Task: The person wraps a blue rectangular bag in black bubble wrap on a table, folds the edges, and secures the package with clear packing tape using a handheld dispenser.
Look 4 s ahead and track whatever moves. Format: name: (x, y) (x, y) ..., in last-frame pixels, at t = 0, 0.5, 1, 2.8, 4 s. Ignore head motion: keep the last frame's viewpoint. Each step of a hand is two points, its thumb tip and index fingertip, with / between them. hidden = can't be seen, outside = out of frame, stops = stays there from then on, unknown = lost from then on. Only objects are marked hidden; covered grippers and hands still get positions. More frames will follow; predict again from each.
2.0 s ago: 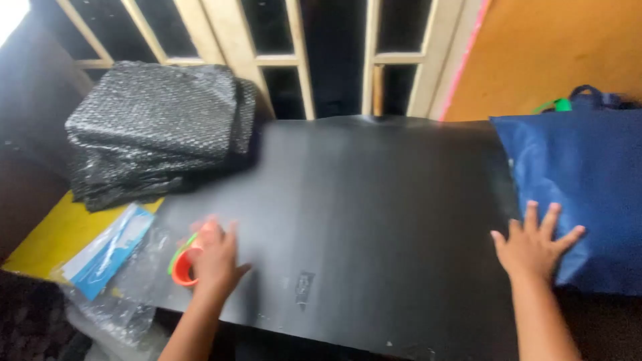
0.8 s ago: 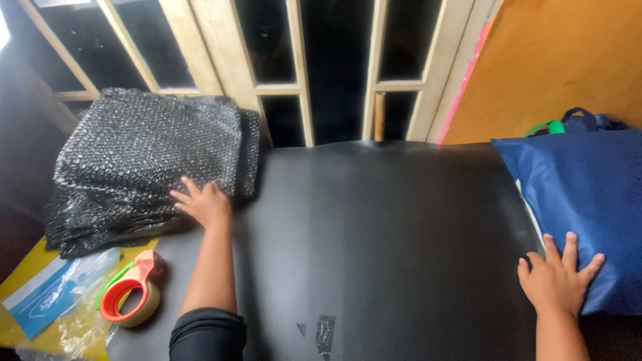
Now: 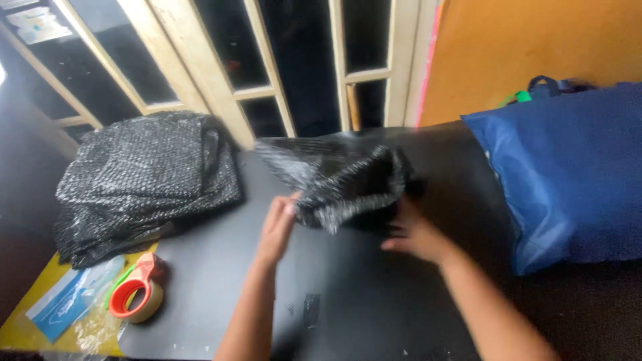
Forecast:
black bubble wrap sheet: (341, 183) (349, 196) (346, 201) (288, 207) (330, 239)
left hand: (291, 206)/(296, 211) (264, 208)/(276, 210) (231, 224)/(247, 220) (141, 164)/(115, 166) (206, 274)/(195, 265)
right hand: (376, 249)/(393, 187) (443, 206)/(455, 200) (467, 194)/(481, 184) (476, 190)/(481, 186) (451, 224)/(474, 218)

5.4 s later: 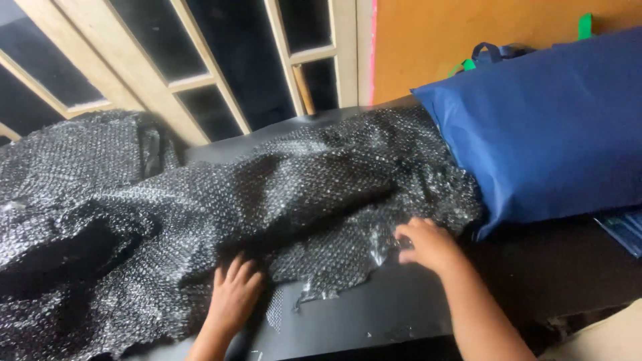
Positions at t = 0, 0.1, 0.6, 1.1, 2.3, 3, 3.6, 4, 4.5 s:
black bubble wrap sheet: (241, 221) (245, 218) (269, 235) (292, 229) (227, 258) (240, 269) (225, 268) (193, 273) (193, 273)
blue rectangular filled bag: (547, 130) (547, 130) (583, 109) (581, 108) (397, 210) (363, 206) (410, 160) (412, 260) (408, 238)
left hand: (261, 292)/(261, 276) (259, 292)/(256, 294) (334, 287)/(325, 239) (433, 256)/(415, 205) outside outside (288, 316)/(274, 261) (235, 246)/(244, 235) (288, 255)/(272, 229)
right hand: (401, 256)/(398, 241) (421, 251)/(415, 248) (499, 170)/(515, 179) outside (411, 219)/(427, 231) (416, 210)/(430, 227) (469, 125)/(481, 156) (281, 272)/(292, 275) (570, 186)/(578, 188)

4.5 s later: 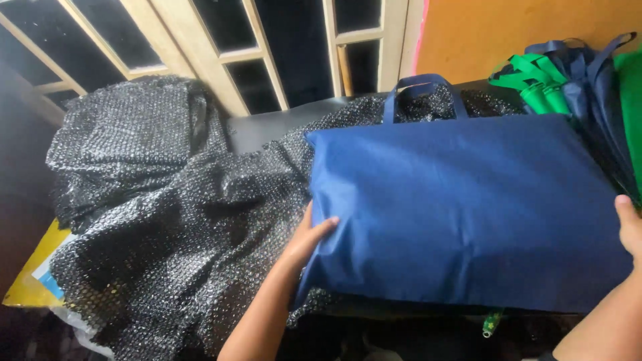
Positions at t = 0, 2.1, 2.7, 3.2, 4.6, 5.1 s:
black bubble wrap sheet: (246, 226) (464, 193) (419, 214) (389, 210) (270, 215) (277, 194)
blue rectangular filled bag: (461, 211) (423, 167) (429, 164) (434, 165) (436, 173) (434, 172)
left hand: (338, 217)/(318, 196) (318, 198)/(307, 186) (325, 270)/(297, 229) (323, 293)/(305, 248) (203, 180)/(184, 168) (280, 118)/(273, 100)
right hand: (621, 193)/(629, 197) outside (398, 210)/(386, 208) (426, 224)/(412, 222) (307, 224)/(318, 223) (309, 240)/(323, 239)

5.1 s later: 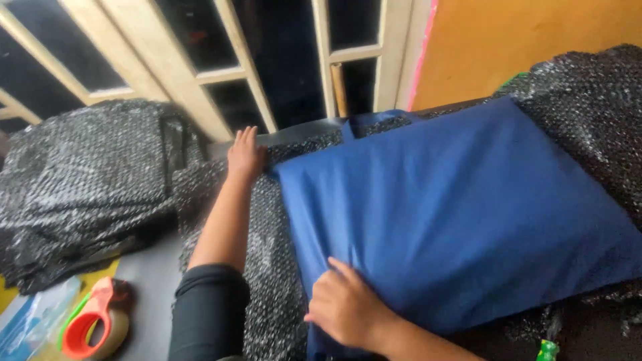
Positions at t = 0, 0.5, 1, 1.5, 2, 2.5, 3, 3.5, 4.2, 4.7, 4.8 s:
black bubble wrap sheet: (261, 231) (268, 221) (254, 227) (243, 254) (237, 289) (343, 283) (351, 302) (357, 295) (285, 341) (272, 333) (268, 324)
blue rectangular filled bag: (446, 221) (458, 215) stops
left hand: (263, 147)/(253, 127) (285, 158)/(289, 143) (236, 160)/(224, 140) (200, 340)/(176, 338) (153, 321)/(155, 315) (413, 264)/(395, 255) (387, 243)/(386, 244) (316, 260)/(292, 255) (250, 323)/(248, 301) (179, 231)/(192, 227) (189, 200)/(208, 209)
right hand: (303, 316)/(319, 312) (308, 304)/(325, 309) (305, 308)/(321, 306) (289, 275)/(303, 279) (325, 296)/(318, 288) (448, 279)/(441, 267) (387, 292)/(387, 270) (398, 293)/(389, 275) (333, 339)/(313, 327) outside/(317, 351) outside/(317, 352)

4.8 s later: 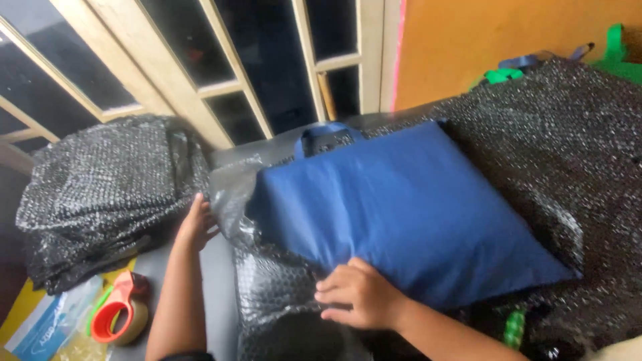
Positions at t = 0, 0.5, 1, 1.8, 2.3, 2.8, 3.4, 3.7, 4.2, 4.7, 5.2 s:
black bubble wrap sheet: (276, 281) (273, 224) (276, 220) (608, 176) (607, 179) (421, 206) (390, 242) (387, 230) (378, 236) (378, 236) (375, 245)
left hand: (201, 194)/(217, 203) (237, 157)/(232, 155) (307, 245)/(288, 202) (315, 252)/(291, 202) (319, 262)/(291, 206) (310, 240)/(289, 204) (279, 228)/(267, 205) (268, 224)/(291, 224) (283, 222)/(281, 225) (285, 222)/(285, 241) (294, 231)/(291, 231)
right hand: (321, 315)/(318, 300) (327, 291)/(317, 291) (327, 304)/(322, 294) outside outside (406, 278)/(373, 284) outside (367, 354)/(362, 337) (440, 333)/(441, 295) (432, 333)/(441, 298) (443, 344)/(452, 340)

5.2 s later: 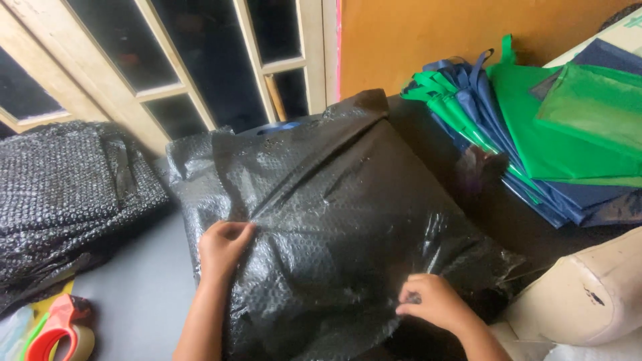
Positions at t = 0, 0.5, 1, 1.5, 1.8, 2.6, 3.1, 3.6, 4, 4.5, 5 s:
black bubble wrap sheet: (331, 231) (328, 218) (299, 205) (297, 194) (294, 196) (315, 191) (314, 207) (313, 216) (315, 215) (319, 214) (307, 205)
blue rectangular filled bag: (331, 231) (331, 231) (331, 231) (331, 231) (331, 231) (331, 231) (331, 231) (331, 231) (331, 231) (341, 208) (322, 185)
left hand: (253, 226)/(250, 227) (256, 230)/(251, 229) (257, 235)/(252, 234) (223, 220)/(203, 192) (265, 268)/(236, 231) (269, 293)/(243, 248) (243, 255)/(222, 216) (269, 298)/(257, 250) (283, 318)/(261, 250) (275, 302)/(259, 240) (255, 273)/(234, 221)
right hand: (397, 311)/(404, 306) (396, 111)/(396, 106) (362, 108)/(376, 104) (365, 114)/(365, 114) (326, 109)/(342, 94) (238, 203)/(226, 189) (232, 225)/(226, 191) (248, 179)/(238, 181) (407, 199)/(404, 175) (442, 244)/(458, 207) (424, 240)/(443, 206)

